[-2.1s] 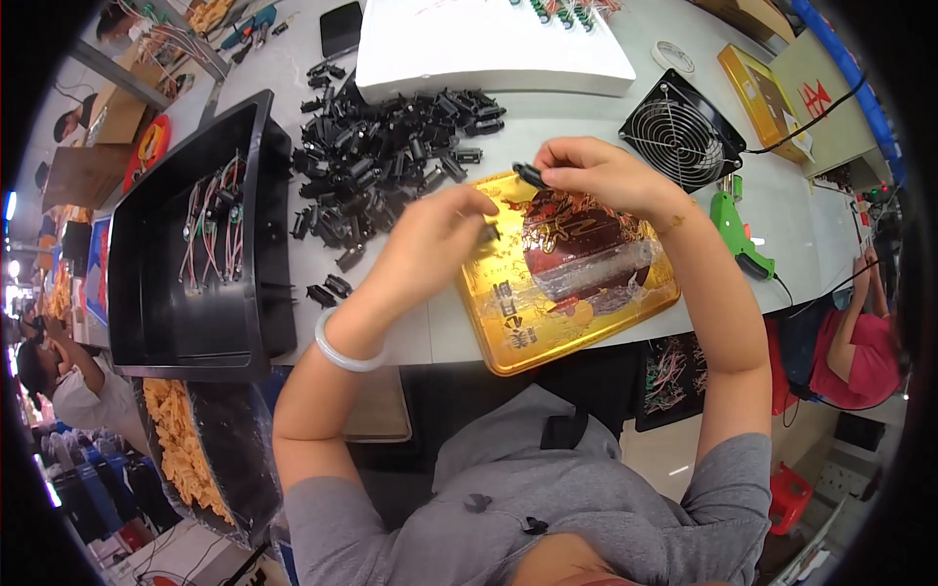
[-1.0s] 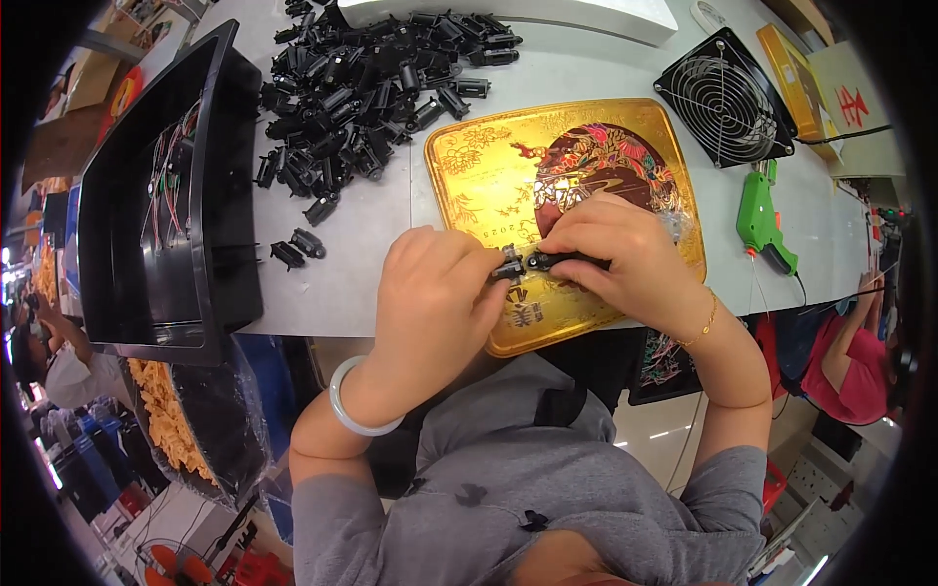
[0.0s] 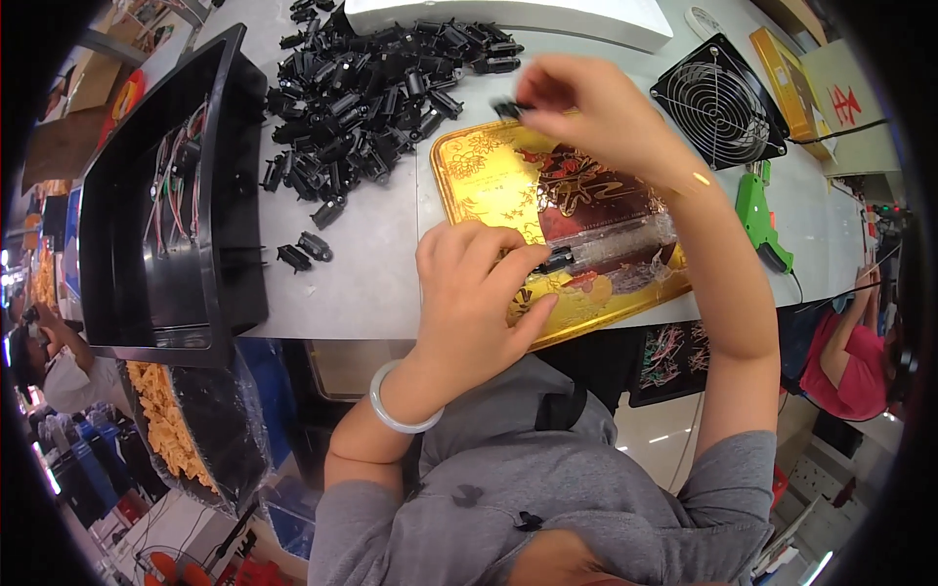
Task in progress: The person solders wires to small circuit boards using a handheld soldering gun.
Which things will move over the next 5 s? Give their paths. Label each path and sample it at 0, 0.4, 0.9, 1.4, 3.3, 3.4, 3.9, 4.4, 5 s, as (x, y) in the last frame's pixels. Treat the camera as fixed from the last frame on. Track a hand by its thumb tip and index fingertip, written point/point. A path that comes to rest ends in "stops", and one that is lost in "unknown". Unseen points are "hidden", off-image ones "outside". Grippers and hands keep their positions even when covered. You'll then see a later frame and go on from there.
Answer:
black plastic housing: (509, 108) (566, 205) (588, 247) (599, 247) stops
black plastic housing: hidden hidden hidden hidden hidden (448, 109) (679, 219) (676, 230) (672, 232)
black plastic housing: (425, 125) (425, 125) (425, 125) (425, 125) (425, 125) (425, 125) (425, 125) (425, 125) (455, 146)
black plastic housing: (498, 64) (498, 64) (498, 64) (498, 64) (498, 64) (498, 64) (498, 64) (498, 64) (523, 65)
left hand: (539, 299)/(543, 258) (547, 278)/(548, 256) (542, 275)/(545, 253) (547, 277)/(549, 256) (548, 280)/(548, 258) (549, 279)/(548, 257) (542, 279)/(544, 256) (506, 263)/(507, 233) (435, 123)/(439, 123)
right hand: (534, 127)/(532, 112) (591, 216)/(580, 194) (613, 256)/(609, 238) (489, 120)/(475, 97) (491, 135)/(471, 119) (454, 122)/(439, 107) (689, 232)/(689, 210) (694, 240)/(690, 210) (531, 69)/(514, 45)

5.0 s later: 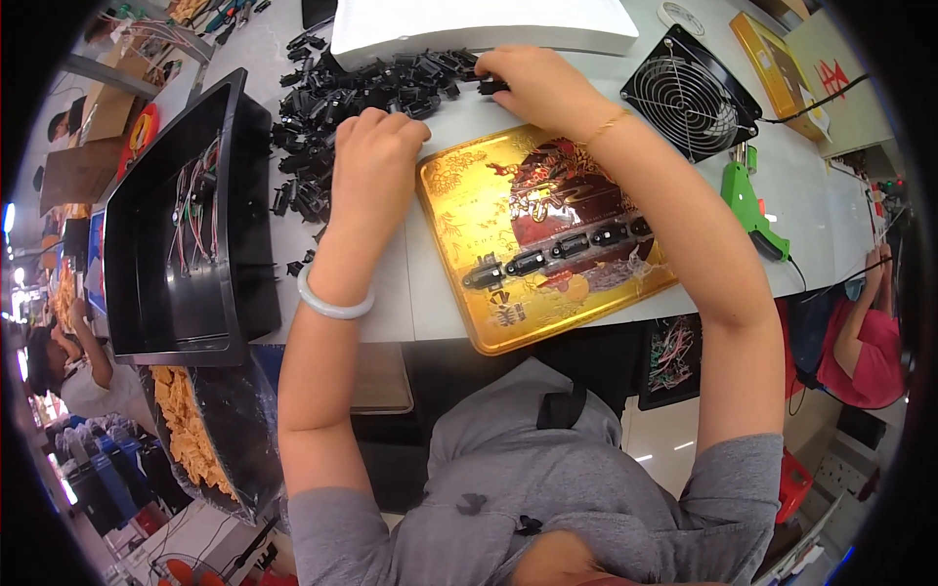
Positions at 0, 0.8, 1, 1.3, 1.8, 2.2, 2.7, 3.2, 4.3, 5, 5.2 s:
black plastic housing: (435, 167) (468, 191) (484, 241) (509, 317) stops
black plastic housing: (492, 86) (562, 170) (573, 183) (571, 186) (549, 302) (539, 308) (546, 305) stops
black plastic housing: hidden hidden hidden hidden hidden hidden hidden (428, 153) (580, 291) (588, 286) (588, 286)
black plastic housing: hidden hidden hidden hidden hidden hidden hidden hidden hidden (352, 186) (564, 364)
left hand: (415, 148)/(420, 148) (466, 205)/(463, 183) (476, 292)/(467, 266) (500, 335)/(495, 314) (503, 336)/(500, 316) (505, 332)/(501, 315) (511, 337)/(505, 312) (516, 343)/(492, 294) (508, 339)/(492, 299) (378, 191)/(374, 169) (532, 376)/(542, 344)
right hand: (502, 89)/(484, 68) (577, 177)/(566, 157) (600, 181)/(587, 164) (591, 182)/(578, 163) (574, 309)/(564, 289) (560, 317)/(545, 297) (520, 242)/(488, 220) (438, 170)/(431, 156) (596, 301)/(588, 284) (634, 334)/(632, 298) (592, 385)/(595, 357)

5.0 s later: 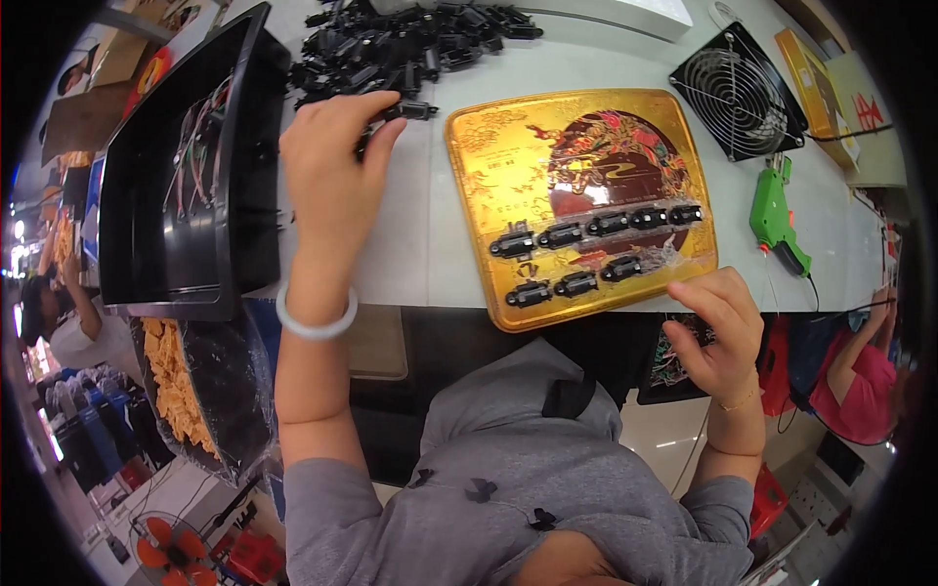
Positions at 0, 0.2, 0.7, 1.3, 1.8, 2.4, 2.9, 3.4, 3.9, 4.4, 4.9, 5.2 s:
green soldering gun: (772, 212) (772, 212) (772, 212) (772, 212) (772, 212) (777, 216) (835, 357) (841, 355) (839, 367) (838, 416) (765, 404) (751, 399)
black plastic housing: (372, 129) (602, 351) (659, 264) (665, 259) stops
green circuit board with wires: hidden hidden hidden hidden hidden outside outside outside hidden (749, 177) (622, 452) (636, 447)
round green wired disc: hidden hidden hidden hidden hidden hidden hidden hidden hidden (732, 169) (624, 435) hidden
left hand: (401, 138)/(400, 112) (559, 361)/(579, 327) (515, 330)/(521, 303) (452, 303)/(453, 283) (460, 294)/(464, 273) (528, 343)/(513, 241) (594, 23)/outside outside unknown
right hand: (665, 326)/(672, 288) (617, 377)/(630, 347) (664, 282)/(669, 258) (679, 324)/(687, 318) (788, 314)/(811, 340) (778, 256)/(799, 203) (796, 363)/(819, 307) (799, 378)/(819, 323) (797, 389)/(821, 332) (787, 428)/(819, 356) (657, 450)/(712, 363) (639, 432)/(689, 364)

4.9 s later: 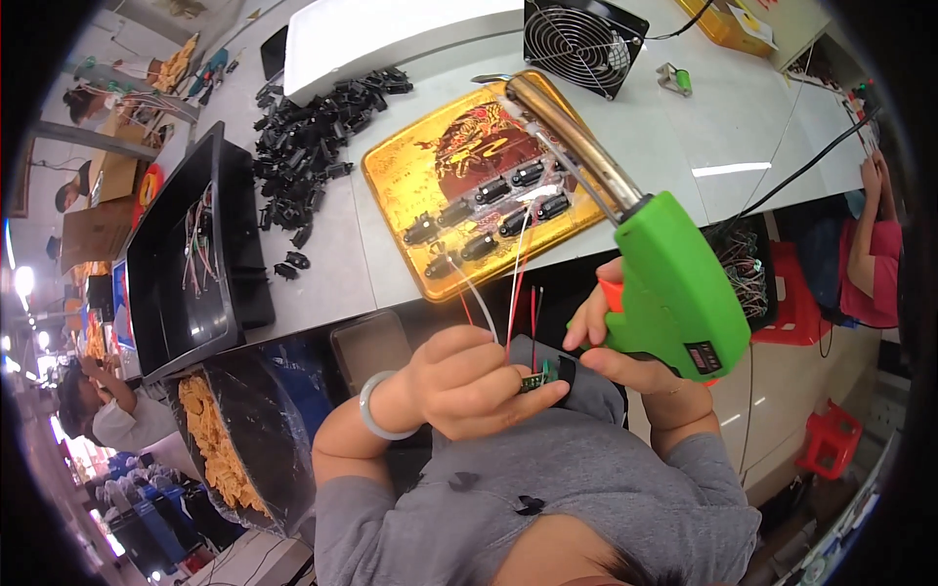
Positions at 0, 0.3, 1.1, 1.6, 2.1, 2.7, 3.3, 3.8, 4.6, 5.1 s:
gold tin lid: (484, 183) (484, 183) (484, 183) (471, 174) (437, 157) (434, 159) (434, 159) (448, 157) stops
green soldering gun: (674, 286) (667, 292) (696, 256) (666, 211) (631, 105) (612, 273) (642, 285) (611, 239) (690, 251) (661, 302)
green circuit board with wires: (535, 381) (554, 376) (441, 411) hidden hidden (499, 341) (515, 364) hidden hidden (454, 250)
round green wired disc: (548, 371) hidden hidden hidden hidden hidden hidden (346, 295) (373, 270) (390, 254)
left hand: (533, 379)/(556, 390) (555, 374)/(572, 380) (422, 436)/(414, 428) (376, 231)/(376, 221) (403, 258)/(396, 259) (525, 365)/(497, 329) (538, 365)/(522, 348) (359, 219)/(360, 225) (439, 235)/(436, 235) (477, 237)/(469, 239)
right hand: (581, 376)/(596, 268) (564, 365)/(582, 281) (614, 319)/(637, 240) (608, 281)/(620, 204) (614, 192)/(593, 124) (523, 339)/(520, 271) (541, 351)/(552, 282) (536, 308)/(555, 237) (656, 318)/(640, 259) (640, 348)/(617, 315)

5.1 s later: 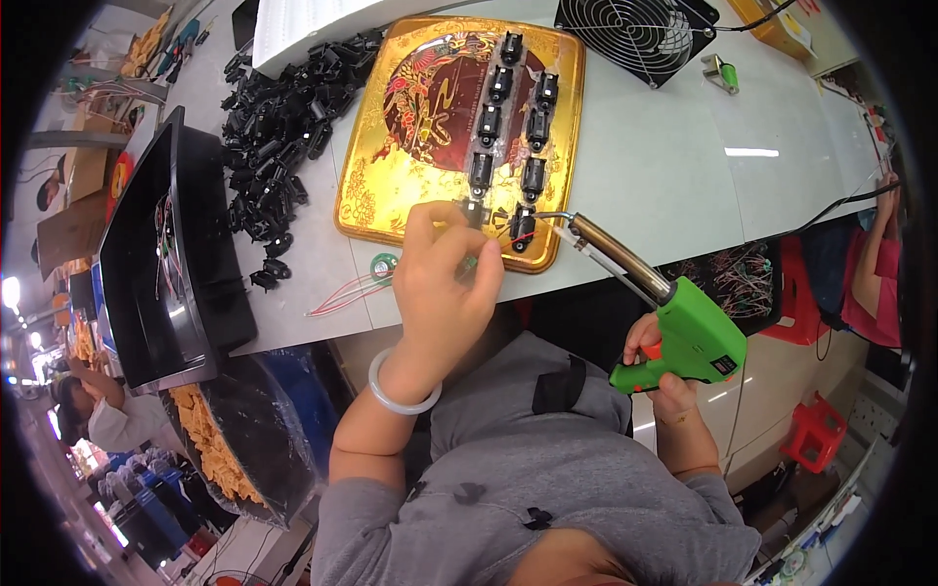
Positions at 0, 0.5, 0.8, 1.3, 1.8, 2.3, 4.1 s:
green soldering gun: (695, 334) (691, 320) (689, 319) (686, 319) (694, 317) (696, 310) (702, 305)
right hand: (668, 383)/(642, 337) (668, 370)/(643, 346) (665, 369)/(642, 348) (656, 365)/(638, 349) (673, 369)/(641, 343) (686, 364)/(648, 346) (696, 363)/(643, 311)

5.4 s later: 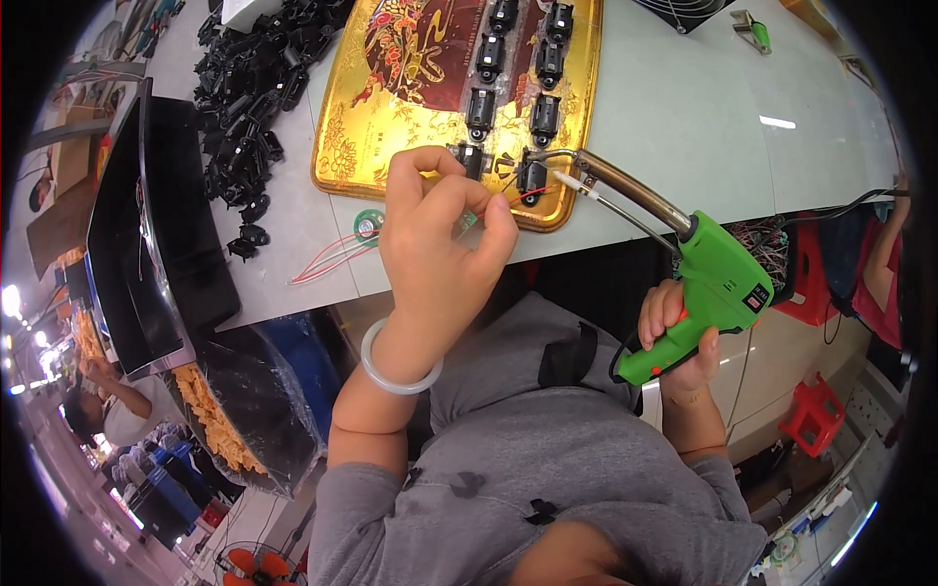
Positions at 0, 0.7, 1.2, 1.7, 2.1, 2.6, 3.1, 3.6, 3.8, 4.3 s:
green soldering gun: (718, 275) (719, 284) (741, 281) (740, 279) (739, 278) (740, 278) (741, 282) (744, 253) (740, 185) (650, 280)
right hand: (727, 336)/(667, 322) (719, 346)/(664, 328) (748, 348)/(677, 296) (748, 347)/(679, 293) (747, 345)/(678, 291) (747, 345)/(679, 292) (751, 348)/(678, 292) (754, 327)/(678, 259) (745, 278)/(656, 185) (652, 376)/(611, 223)

